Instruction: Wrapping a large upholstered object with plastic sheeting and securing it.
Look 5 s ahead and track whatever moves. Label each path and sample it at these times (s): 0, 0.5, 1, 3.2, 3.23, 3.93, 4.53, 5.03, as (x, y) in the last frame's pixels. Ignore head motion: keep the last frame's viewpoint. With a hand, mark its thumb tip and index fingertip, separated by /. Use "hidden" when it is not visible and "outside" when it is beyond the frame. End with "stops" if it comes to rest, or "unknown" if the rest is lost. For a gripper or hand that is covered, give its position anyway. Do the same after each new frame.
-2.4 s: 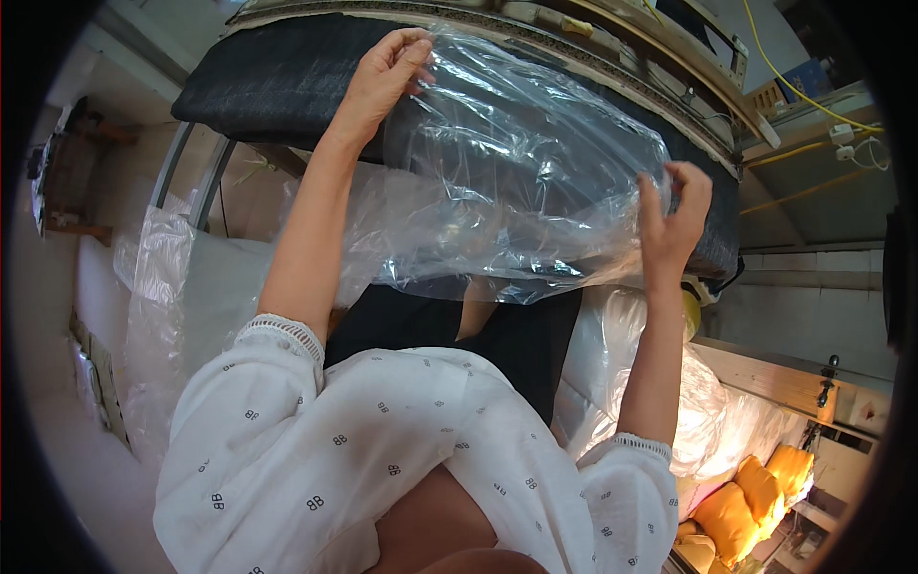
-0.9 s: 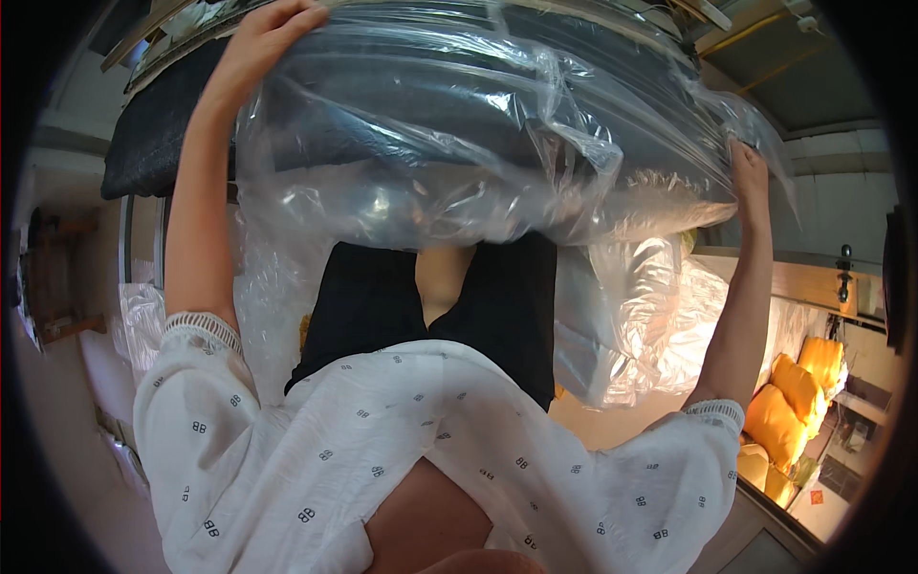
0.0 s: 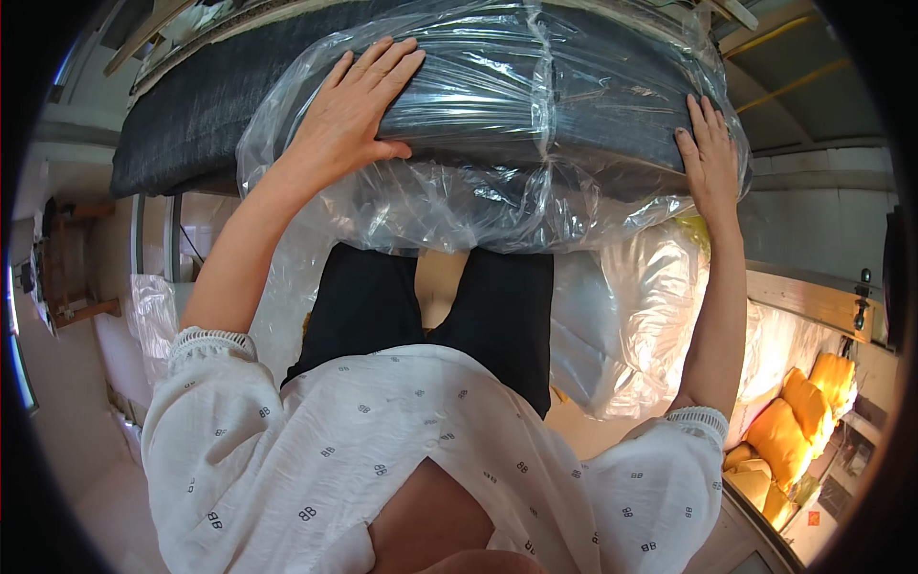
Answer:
clear plastic sheet: (509, 129) (513, 120) (550, 126) (371, 204) (367, 210) (296, 264) (295, 277) (297, 256)
left hand: (398, 144)/(423, 54) (356, 153)/(388, 56) (370, 137)/(393, 49) (262, 258)/(248, 250) (260, 259)/(245, 251) (268, 286)/(245, 275) (245, 260)/(239, 249) (220, 217)/(235, 199)
right hand: (683, 135)/(694, 100) (686, 157)/(696, 122) (676, 122)/(697, 106) (630, 111)/(608, 70) (615, 110)/(583, 63) (257, 229)/(275, 239) (265, 230)/(283, 237) (267, 184)/(279, 184)

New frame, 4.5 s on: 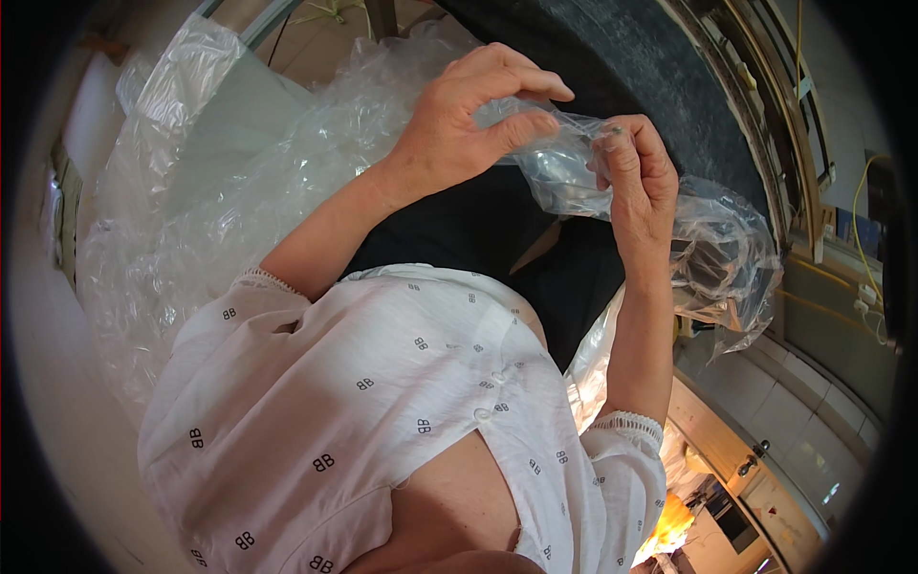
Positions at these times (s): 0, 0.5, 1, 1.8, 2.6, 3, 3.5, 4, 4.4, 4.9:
clear plastic sheet: (595, 187) (604, 173) (597, 128) (595, 93) (605, 150) (658, 228) (615, 201) (614, 201) (595, 186) (589, 173)
left hand: (543, 119)/(551, 107) (593, 79)/(595, 77) outside outside outside outside outside outside unknown
right hand: (612, 133)/(597, 145) (636, 109)/(626, 111) (585, 58)/(595, 36) (587, 178)/(577, 183) (629, 268)/(636, 251) (768, 421)/(769, 421) (763, 348)/(758, 347) (738, 357)/(723, 352) (743, 319)/(732, 326) (767, 295)/(761, 299)

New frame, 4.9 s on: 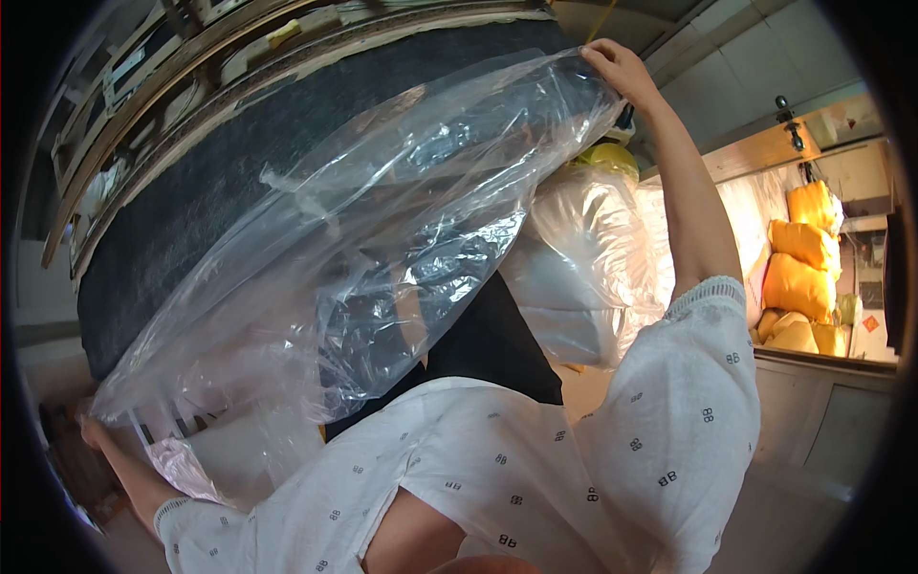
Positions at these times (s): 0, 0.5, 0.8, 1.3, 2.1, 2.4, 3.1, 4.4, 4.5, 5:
clear plastic sheet: (366, 244) (334, 296) (317, 324) (253, 323) (295, 366) (306, 382) (296, 379) (343, 376) (306, 405) (338, 401)
left hand: (81, 405)/(88, 417) (72, 404)/(73, 402) (51, 411)/(49, 408) (47, 375)/(49, 364) (210, 250)/(225, 234) (219, 280)/(215, 253) (161, 361)/(160, 353) (281, 404)/(284, 398) (211, 476)/(214, 468) (208, 517)/(206, 515)
right hand: (588, 51)/(594, 58) (588, 259)/(588, 256) (439, 225)/(425, 192) (580, 56)/(570, 65) (252, 221)/(269, 239) (258, 250)/(268, 264) (388, 294)/(358, 296) (370, 254)/(341, 252) (497, 164)/(468, 143) (748, 155)/(750, 150)

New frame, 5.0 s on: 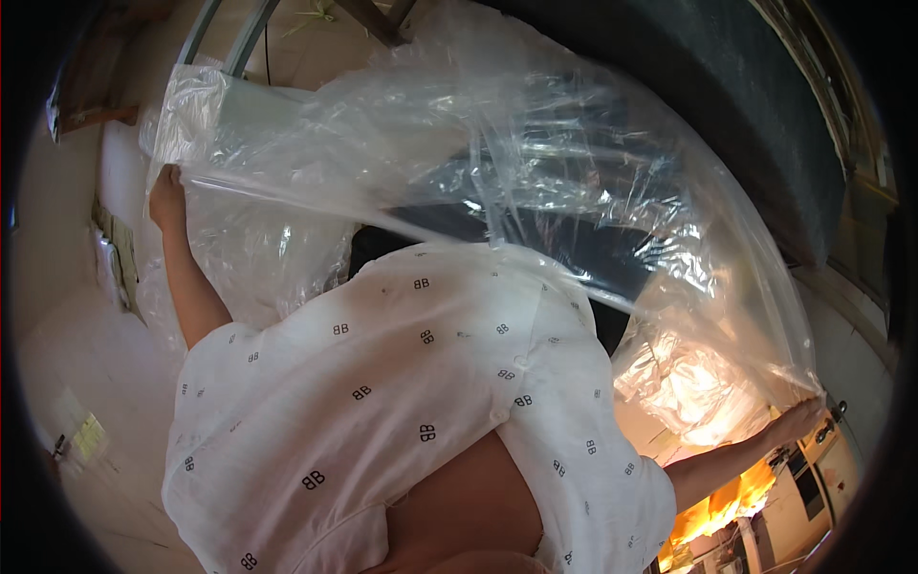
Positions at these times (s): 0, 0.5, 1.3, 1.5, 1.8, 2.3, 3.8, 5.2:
clear plastic sheet: (516, 179) (588, 174) (573, 127) (573, 122) (561, 122) (542, 142) (544, 114) (526, 159)
left hand: (173, 167)/(172, 164) (513, 201)/(523, 163) (514, 153)/(515, 149) (515, 155)/(516, 152) (513, 171)/(512, 170) (487, 139)/(484, 147) (475, 67)/(511, 80) (527, 8)/(529, 11)
right hand: (819, 399)/(820, 398) (727, 263)/(738, 226) (527, 173)/(539, 161) (535, 167)/(543, 159) (532, 200)/(535, 192) (543, 184)/(561, 165) (618, 107)/(594, 122) (622, 263)/(626, 250)

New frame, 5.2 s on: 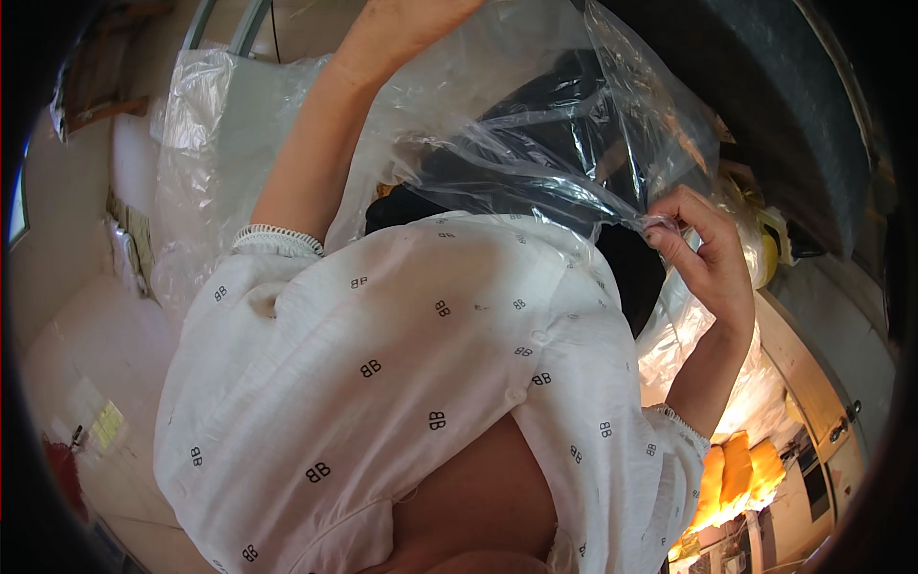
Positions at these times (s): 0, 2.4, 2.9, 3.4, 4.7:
clear plastic sheet: (552, 122) (541, 56) (553, 59) (601, 75) (548, 89)
right hand: (653, 238)/(658, 225) (613, 188)/(610, 182) (647, 150)/(644, 123) (754, 27)/(760, 9) (805, 399)/(807, 401)

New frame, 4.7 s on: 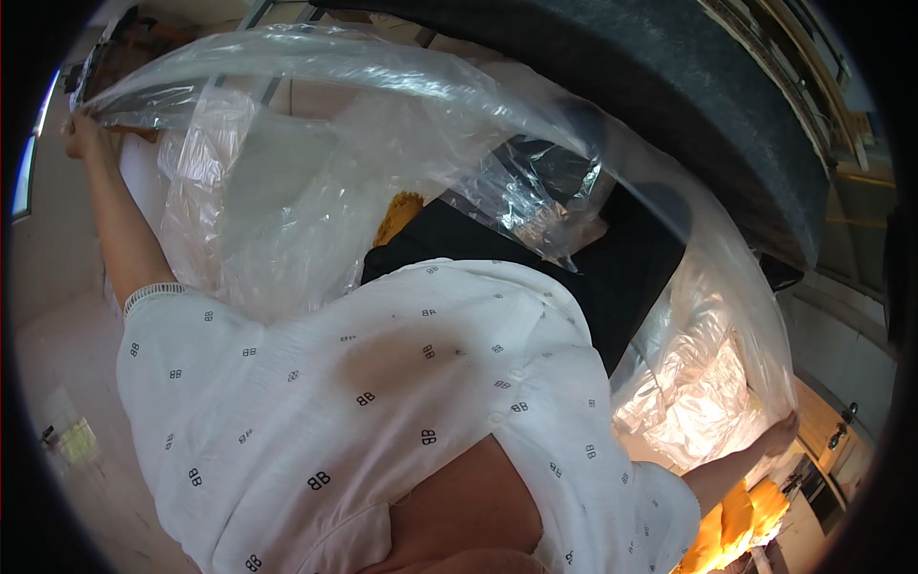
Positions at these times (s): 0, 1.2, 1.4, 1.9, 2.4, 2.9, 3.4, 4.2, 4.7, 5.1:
clear plastic sheet: (502, 136) (517, 167) (536, 185) (545, 173) (520, 147) (531, 189) (537, 167) (467, 173) (471, 155) (468, 149)
smaller clear plastic piece: hidden hidden hidden hidden hidden hidden hidden (699, 342) (684, 319) (700, 312)
left hand: (92, 100)/(95, 99) (162, 101)/(164, 96) (175, 113)/(173, 113) (553, 169)/(551, 145) (211, 101)/(213, 95) (188, 147)/(187, 147) (544, 192)/(548, 173) (248, 105)/(256, 108) (230, 42)/(244, 43) (220, 0)/outside
right hand: (799, 420)/(801, 422) (795, 411)/(796, 409) (762, 455)/(763, 455) (606, 193)/(625, 155) (791, 363)/(799, 356) (743, 470)/(743, 476) (603, 217)/(632, 167) (772, 414)/(773, 409) (724, 313)/(737, 274) (621, 171)/(619, 155)

